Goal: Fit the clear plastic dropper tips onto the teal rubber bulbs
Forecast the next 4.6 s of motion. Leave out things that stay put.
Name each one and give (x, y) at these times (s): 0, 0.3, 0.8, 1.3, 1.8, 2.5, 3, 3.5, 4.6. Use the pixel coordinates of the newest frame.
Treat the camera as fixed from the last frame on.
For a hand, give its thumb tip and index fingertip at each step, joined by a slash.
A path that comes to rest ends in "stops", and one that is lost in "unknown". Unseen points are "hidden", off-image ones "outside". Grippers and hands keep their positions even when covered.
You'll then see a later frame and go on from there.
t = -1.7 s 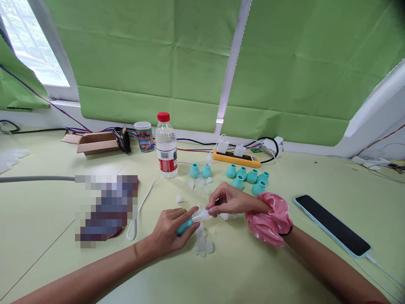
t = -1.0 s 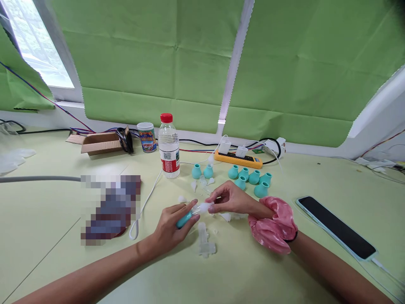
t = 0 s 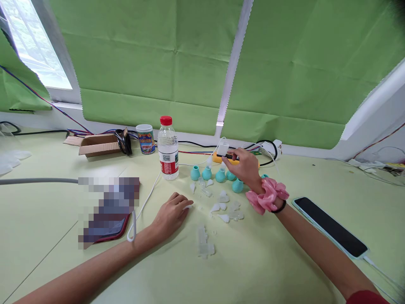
clear plastic connector tube: (202, 233) (202, 233) (202, 233) (203, 229) (204, 216) (202, 219) (202, 221) (202, 221) (198, 216)
left hand: (187, 207)/(194, 204) (189, 208)/(195, 199) (192, 216)/(205, 215) (196, 213)/(196, 212) (196, 214)/(198, 212) (196, 218)/(199, 221) (198, 221)/(200, 220) (198, 220)/(204, 220) (195, 220)/(199, 216)
right hand: (224, 159)/(228, 156) (200, 200)/(190, 192) (207, 202)/(201, 200) (207, 238)/(198, 225) (202, 223)/(204, 219) (202, 224)/(201, 218) (201, 227)/(202, 223) (200, 227)/(207, 228) (211, 206)/(208, 198)

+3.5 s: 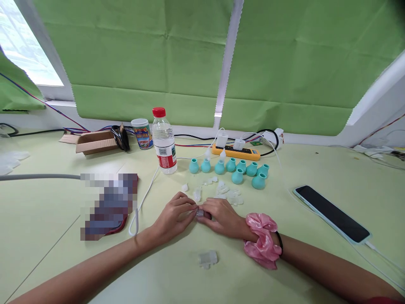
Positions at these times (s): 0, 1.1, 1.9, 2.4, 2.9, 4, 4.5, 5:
teal rubber bulb: (238, 177) (238, 177) (231, 173) (196, 219) (214, 207) (214, 216) (225, 198) (219, 200)
clear plastic connector tube: (199, 213) (195, 208) (190, 194) (192, 203) (196, 209) hidden (207, 204) (203, 200)
translucent pointed dropper tip: hidden hidden hidden hidden (183, 195) (183, 195) (185, 196) (191, 196)
left hand: (195, 212)/(201, 212) (193, 212)/(196, 209) (187, 199)/(189, 192) (190, 209)/(193, 201) (195, 216)/(196, 207) (194, 229)/(205, 223) (183, 200)/(188, 197) (190, 196)/(193, 198)
right hand: (198, 218)/(206, 220) (208, 198)/(205, 191) (227, 176)/(228, 168) (195, 229)/(196, 215) (214, 212)/(207, 204) (204, 238)/(201, 224) (213, 212)/(213, 204) (209, 206)/(208, 204)

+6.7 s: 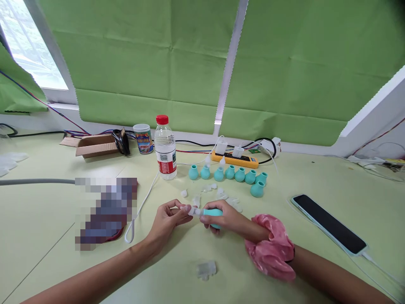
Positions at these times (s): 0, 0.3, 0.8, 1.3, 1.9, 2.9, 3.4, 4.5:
teal rubber bulb: (213, 216) (233, 193) (237, 186) stops
clear plastic connector tube: (199, 212) (226, 181) (238, 176) stops
translucent pointed dropper tip: (192, 211) (220, 175) (239, 170) (243, 173) stops
clear plastic connector tube: (206, 269) (206, 269) (206, 269) (206, 269) (206, 269) (206, 269) (206, 269) (220, 252)
bunch of clear plastic dropper parts: hidden (220, 204) (220, 204) hidden hidden hidden hidden (212, 214)
left hand: (190, 205)/(188, 213) (190, 214)/(195, 198) (187, 214)/(196, 211) (192, 223)/(200, 217) (188, 220)/(197, 217) (189, 220)/(195, 221) (188, 221)/(192, 222) (210, 223)/(203, 192)
right hand: (200, 220)/(203, 222) (223, 189)/(224, 186) (236, 178)/(237, 176) (206, 195)/(203, 184) (193, 191)/(199, 193) (193, 191)/(194, 187) (191, 193)/(190, 186) (216, 219)/(210, 206)

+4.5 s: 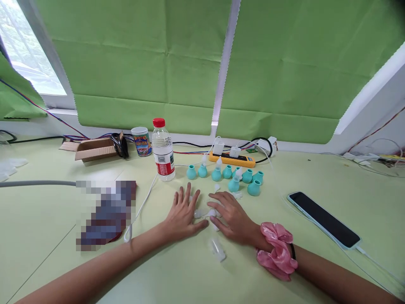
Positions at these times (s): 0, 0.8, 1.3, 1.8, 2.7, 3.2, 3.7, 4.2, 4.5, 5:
clear plastic connector tube: (217, 249) hidden hidden hidden hidden hidden hidden hidden hidden (207, 211)
bunch of clear plastic dropper parts: (209, 213) (209, 207) (214, 207) (206, 210) (205, 202) (204, 209) (205, 204) (215, 198) stops
left hand: (207, 222)/(200, 192) (211, 223)/(208, 192) (213, 228)/(213, 195) (207, 219)/(213, 196) (199, 210)/(207, 200) (195, 206)/(203, 203) (205, 228)/(213, 228) (199, 221)/(201, 214) (200, 212)/(202, 212) (201, 212)/(203, 210)
right hand: (213, 217)/(207, 206) (213, 208)/(209, 192) (226, 202)/(224, 195) (203, 225)/(200, 200) (207, 205)/(205, 196) (204, 219)/(200, 198) (210, 207)/(208, 199) (209, 216)/(211, 213) (210, 213)/(210, 210) (210, 215)/(207, 210)

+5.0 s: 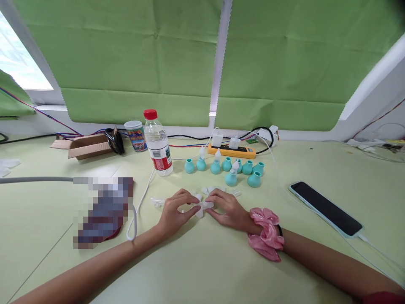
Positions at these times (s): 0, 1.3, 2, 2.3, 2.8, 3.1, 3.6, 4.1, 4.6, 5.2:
clear plastic connector tube: (206, 205) (207, 207) (207, 207) (203, 207) (202, 212) (202, 212) (203, 214) (204, 214) (204, 215) (199, 204)
left hand: (199, 207)/(201, 205) (201, 209)/(206, 205) (201, 210)/(205, 207) (201, 209)/(203, 200) (203, 216)/(207, 211) (204, 218)/(206, 213) (205, 223)/(208, 210) (201, 221)/(209, 210) (204, 223)/(209, 211) (196, 209)/(206, 199)
right hand: (208, 209)/(205, 204) (206, 214)/(204, 207) (205, 214)/(202, 208) (206, 213)/(202, 204) (207, 215)/(204, 214) (208, 216)/(207, 217) (208, 218)/(208, 216) (208, 216)/(208, 218) (207, 219)/(209, 220) (259, 173)/(268, 165)

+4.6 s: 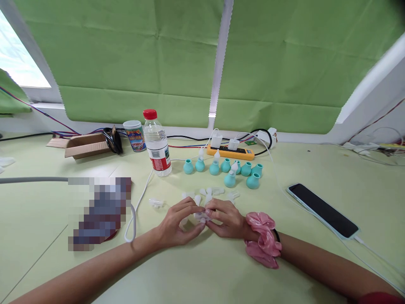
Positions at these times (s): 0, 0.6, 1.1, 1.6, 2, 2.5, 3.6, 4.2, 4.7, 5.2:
teal rubber bulb: (252, 182) (252, 182) (248, 202) (220, 208) (217, 212) (220, 220) (221, 201) (220, 203) (218, 207) (222, 211)
clear plastic connector tube: (202, 216) (198, 205) (196, 205) (203, 209) (203, 210) (206, 221) (206, 201) (207, 200) (208, 202) (209, 210)
translucent pointed dropper tip: hidden hidden hidden hidden hidden (197, 199) (197, 199) (196, 196) (198, 198) (200, 209)
left hand: (203, 224)/(208, 212) (195, 210)/(205, 200) (198, 210)/(200, 202) (204, 211)/(203, 208) (205, 214)/(206, 210) (206, 227)/(214, 222) (190, 222)/(196, 221) (197, 200)/(197, 193) (198, 202)/(199, 196) (200, 216)/(200, 215)
right hand: (206, 220)/(207, 221) (258, 174)/(267, 167) (250, 202)/(256, 199) (213, 213)/(211, 206) (212, 217)/(213, 218) (216, 240)/(212, 235) (212, 209)/(210, 208) (208, 207)/(208, 206) (211, 208)/(209, 201) (211, 220)/(210, 217)

